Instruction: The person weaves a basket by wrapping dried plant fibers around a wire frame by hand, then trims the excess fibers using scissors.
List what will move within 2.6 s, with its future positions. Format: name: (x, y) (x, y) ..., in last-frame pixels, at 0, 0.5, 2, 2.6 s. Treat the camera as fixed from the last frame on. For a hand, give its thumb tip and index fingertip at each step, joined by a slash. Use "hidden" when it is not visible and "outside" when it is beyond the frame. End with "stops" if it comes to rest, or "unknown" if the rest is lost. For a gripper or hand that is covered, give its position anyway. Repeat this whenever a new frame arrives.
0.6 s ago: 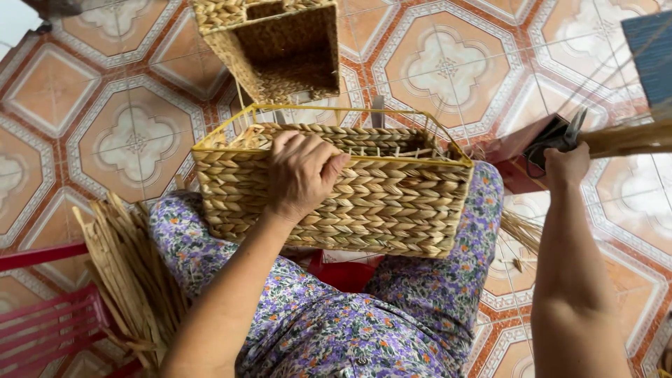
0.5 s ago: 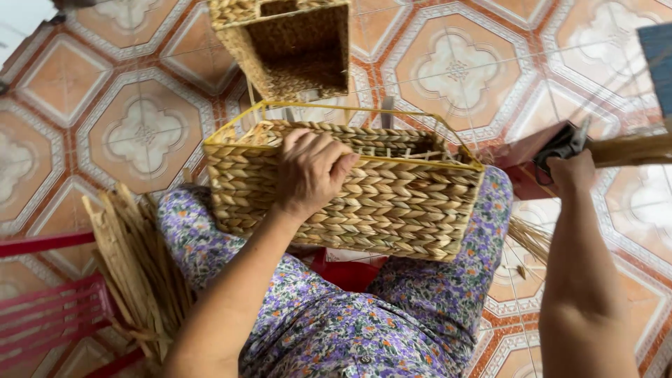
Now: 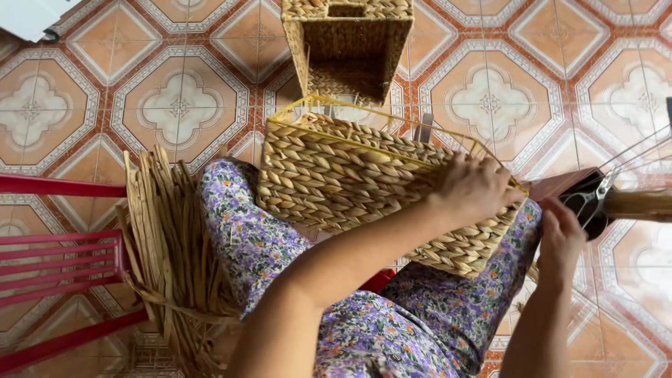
woven basket with yellow wire frame: (386, 189) (441, 227) (389, 238) (395, 237)
left hand: (529, 189)/(511, 168) (492, 187)/(461, 187) (325, 238)/(301, 195) (346, 249)/(339, 197)
right hand: (547, 213)/(548, 201) (571, 238)/(553, 231) (474, 311)/(496, 296) (465, 284)/(477, 286)

